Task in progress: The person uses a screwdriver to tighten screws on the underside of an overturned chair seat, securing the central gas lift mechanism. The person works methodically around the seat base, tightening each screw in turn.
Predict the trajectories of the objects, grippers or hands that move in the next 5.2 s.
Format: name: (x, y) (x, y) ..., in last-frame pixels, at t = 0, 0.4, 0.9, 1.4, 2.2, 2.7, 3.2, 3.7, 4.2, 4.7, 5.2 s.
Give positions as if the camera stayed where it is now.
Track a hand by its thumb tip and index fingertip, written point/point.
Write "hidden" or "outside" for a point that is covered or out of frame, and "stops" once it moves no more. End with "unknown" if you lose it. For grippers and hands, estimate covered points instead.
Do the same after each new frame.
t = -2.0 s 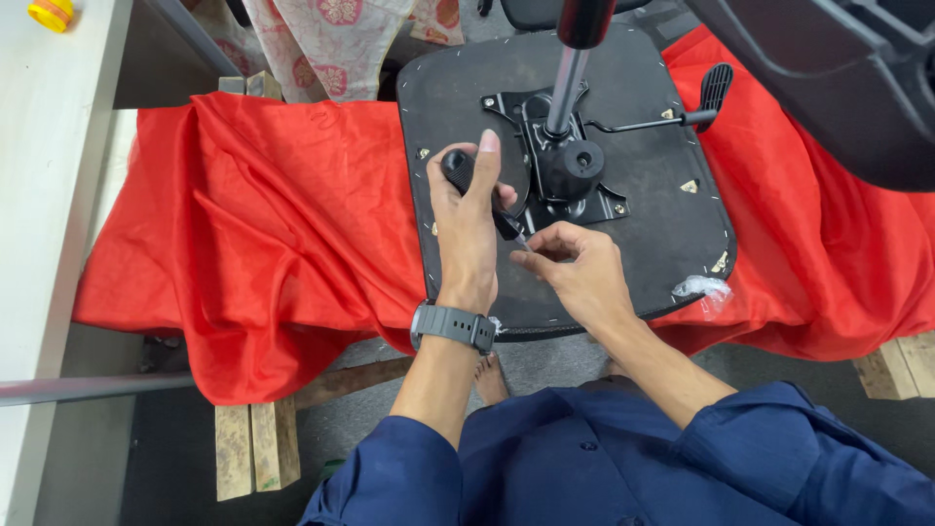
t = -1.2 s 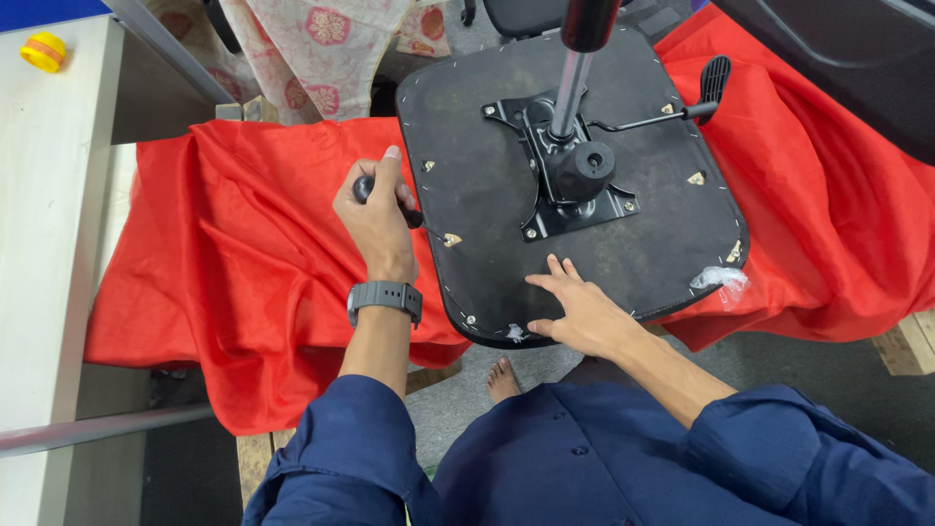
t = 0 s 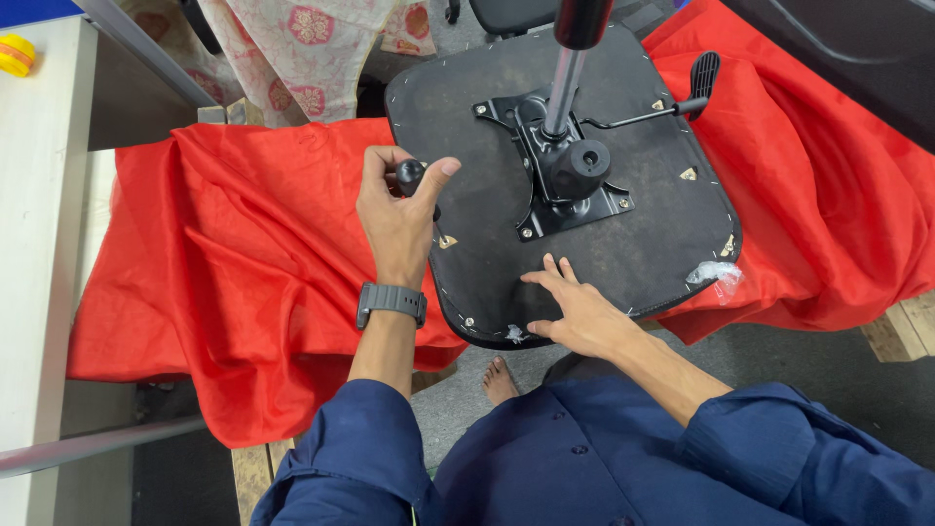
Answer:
black-handled screwdriver: (418, 191) (413, 183) (417, 190) (430, 189) (425, 188) (407, 197) (407, 207) (415, 188) (427, 193) (435, 195) (440, 198)
left hand: (453, 156)/(413, 170) (430, 146)/(429, 162) (428, 147)/(425, 168) (417, 148)/(441, 172) (430, 155)/(444, 185) (418, 151)/(407, 180) (377, 159)/(399, 189) (386, 145)/(412, 152) (431, 157)/(441, 176) (453, 148)/(460, 174) (431, 151)/(458, 190)

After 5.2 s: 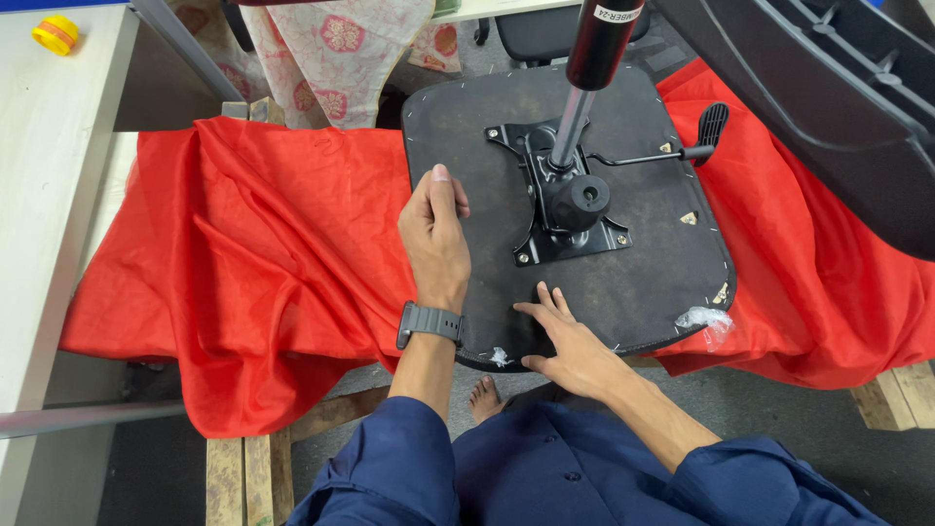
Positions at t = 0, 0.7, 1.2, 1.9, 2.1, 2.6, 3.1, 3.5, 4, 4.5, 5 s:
black-handled screwdriver: (441, 215) (443, 206) (428, 220) (436, 206) (433, 217) (432, 206) (426, 203) (421, 212) (419, 208) (405, 221) (403, 219)
left hand: (438, 169)/(460, 209) (435, 161)/(455, 198) (448, 178)/(451, 227) (459, 174)/(462, 201) (453, 186)/(457, 215) (456, 177)/(442, 195) (406, 165)/(432, 171) (417, 166)/(436, 213) (434, 167)/(445, 197) (420, 182)/(422, 216) (385, 177)/(412, 207)

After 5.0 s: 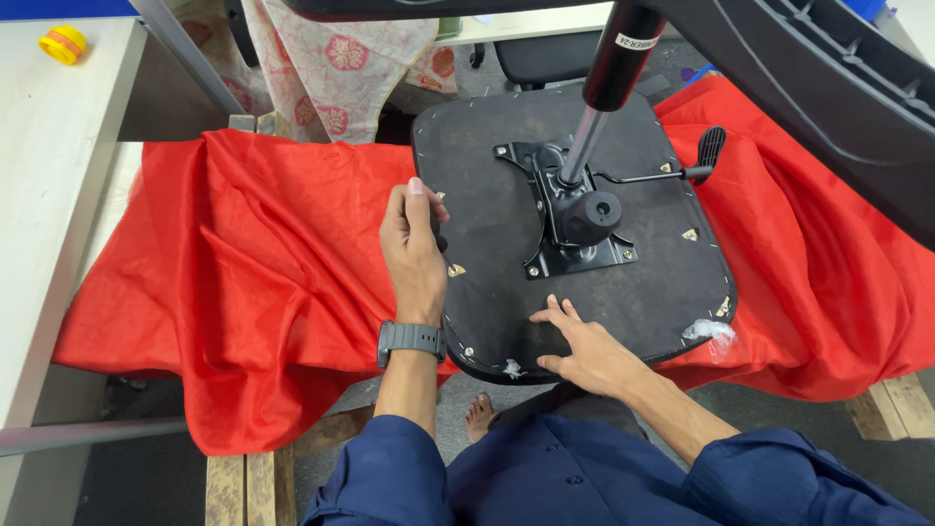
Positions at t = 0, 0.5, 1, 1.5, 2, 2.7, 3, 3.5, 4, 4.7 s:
black-handled screwdriver: (428, 224) (432, 227) (444, 226) (453, 207) (454, 211) (436, 224) (439, 224) (441, 223) (446, 227) (424, 237)
left hand: (413, 181)/(437, 212) (448, 189)/(446, 207) (454, 181)/(464, 228) (477, 179)/(468, 191) (448, 176)/(461, 180) (432, 182)/(447, 215) (432, 173)/(442, 200) (462, 183)/(459, 223) (477, 194)/(465, 218) (430, 193)/(433, 219)

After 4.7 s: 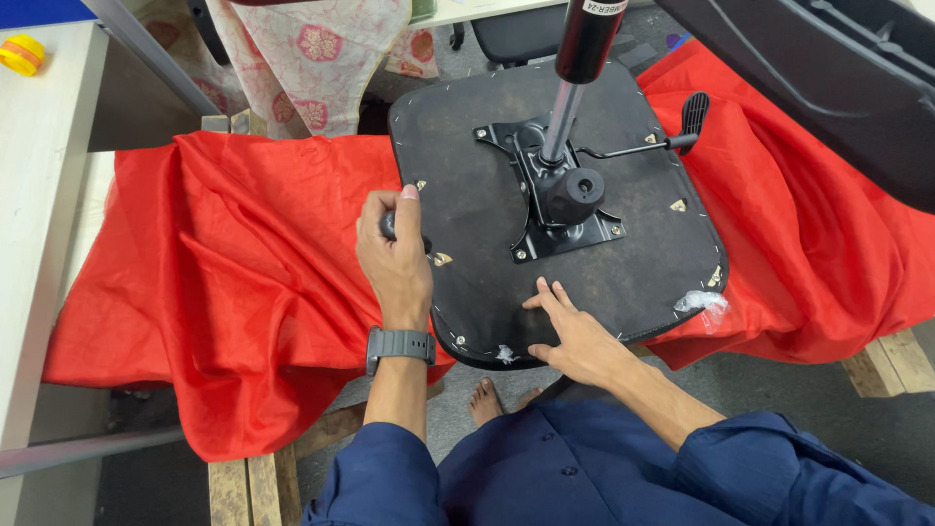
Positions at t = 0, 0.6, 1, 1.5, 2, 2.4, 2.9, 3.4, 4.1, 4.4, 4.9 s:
black-handled screwdriver: (403, 234) (409, 217) (421, 221) (415, 223) (410, 228) (405, 221) (404, 252) (439, 270) (521, 258) (516, 255) (509, 267)
left hand: (406, 188)/(412, 214) (418, 181)/(427, 198) (435, 181)/(435, 215) (407, 181)/(418, 197) (398, 182)/(400, 196) (366, 182)/(398, 188) (377, 203)/(405, 250) (421, 184)/(438, 248) (442, 284)/(421, 256) (454, 313)/(431, 292) (453, 311)/(432, 291)
right hand: (533, 355)/(527, 308) (532, 356)/(526, 307) (532, 355)/(525, 306) (531, 354)/(526, 307) (533, 356)/(524, 306) (532, 357)/(527, 309) (535, 356)/(528, 307) (501, 322)/(507, 268) (498, 267)/(517, 245) (494, 270)/(513, 236) (495, 283)/(507, 246)

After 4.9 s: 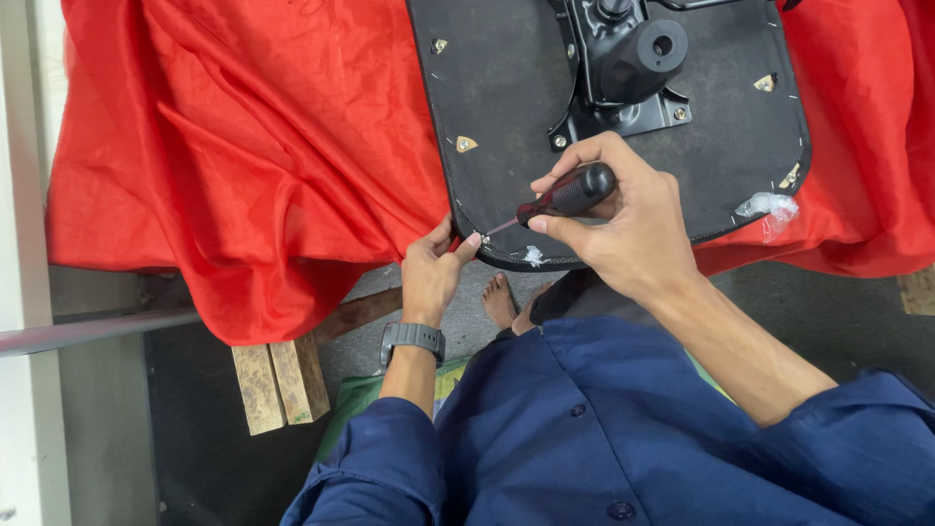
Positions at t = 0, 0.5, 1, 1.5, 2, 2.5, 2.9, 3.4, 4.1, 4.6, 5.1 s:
black-handled screwdriver: (557, 200) (562, 206) (549, 192) (524, 175) (495, 193) (483, 226) (495, 223) (496, 232) (498, 209) (478, 243) (481, 249)
left hand: (477, 236)/(453, 210) (479, 237)/(450, 212) (477, 237)/(453, 213) (479, 237)/(447, 205) (499, 239)/(486, 232) (488, 248)/(485, 232) (490, 252)/(477, 249) (489, 247)/(470, 248) (491, 257)/(485, 240) (475, 252)/(473, 243) (481, 252)/(476, 241)
right hand: (537, 218)/(557, 173) (540, 225)/(559, 184) (523, 210)/(553, 165) (478, 197)/(502, 151) (458, 220)/(486, 195) (466, 264)/(443, 224) (459, 264)/(484, 226) (445, 260)/(477, 240) (461, 214)/(482, 197) (446, 284)/(458, 240) (423, 284)/(458, 263)

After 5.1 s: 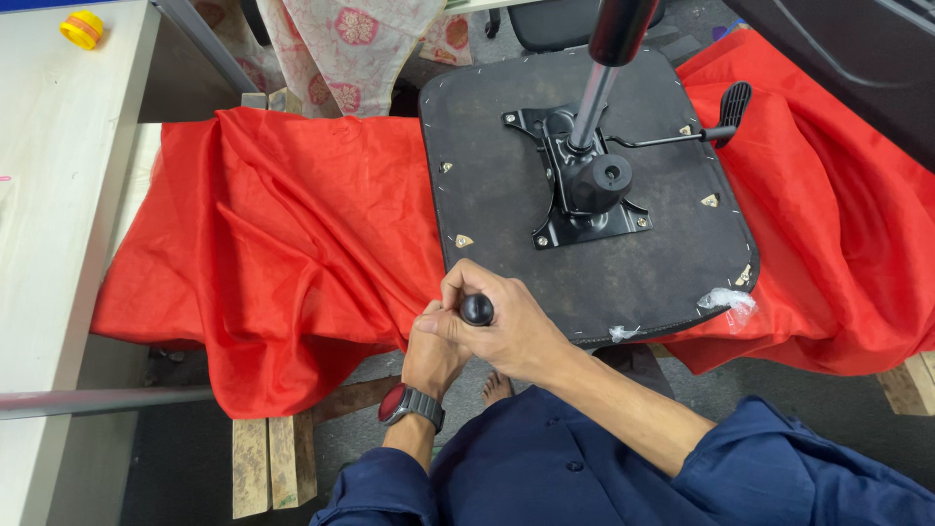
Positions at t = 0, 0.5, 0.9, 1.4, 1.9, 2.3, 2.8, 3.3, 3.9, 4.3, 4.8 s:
black-handled screwdriver: (475, 311) (488, 296) (485, 300) (476, 298) (472, 297) (471, 297) (470, 289) (485, 287) (486, 280) (482, 262) (477, 276)
left hand: (476, 320)/(472, 311) (485, 323)/(480, 314) (507, 302)/(498, 283) (497, 301)/(490, 263) (513, 261)/(513, 264) (500, 239)/(500, 271) (491, 233)/(499, 266) (493, 230)/(505, 267) (497, 214)/(506, 258) (499, 203)/(513, 244) (473, 209)/(496, 247)
right hand: (422, 326)/(453, 313) (441, 284)/(473, 289) (436, 302)/(468, 290) (462, 322)/(454, 289) (453, 317)/(455, 288) (469, 325)/(466, 312) (471, 302)/(478, 287) (491, 308)/(491, 301) (493, 317)/(491, 304) (482, 301)/(489, 282) (481, 302)/(479, 288)

